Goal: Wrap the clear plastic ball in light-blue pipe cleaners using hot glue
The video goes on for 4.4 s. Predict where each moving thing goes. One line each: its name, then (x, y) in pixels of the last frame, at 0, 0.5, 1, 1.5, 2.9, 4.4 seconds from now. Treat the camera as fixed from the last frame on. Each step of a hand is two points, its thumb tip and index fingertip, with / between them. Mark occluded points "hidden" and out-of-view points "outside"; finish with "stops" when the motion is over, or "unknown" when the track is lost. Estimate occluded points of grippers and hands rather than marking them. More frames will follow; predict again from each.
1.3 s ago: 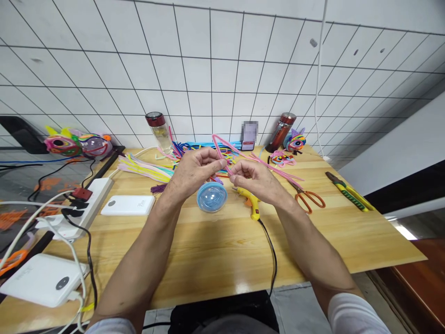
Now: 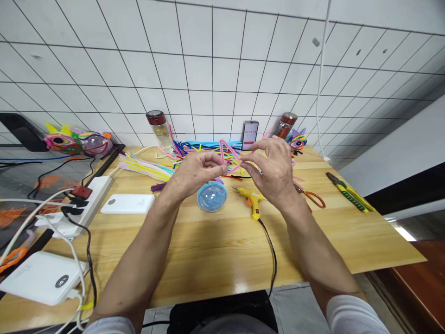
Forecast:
pink pipe cleaner: (228, 153) (223, 148) (234, 147) (234, 145) (243, 146) (247, 155)
left hand: (230, 171)/(223, 171) (229, 164)/(221, 163) (232, 163)/(224, 157) (230, 164)/(235, 166) (232, 159)/(228, 163) (231, 152)/(228, 148)
right hand: (242, 159)/(242, 161) (233, 166)/(232, 164) (239, 163)/(239, 172) (237, 163)/(236, 170) (240, 159)/(240, 165) (241, 156)/(241, 157)

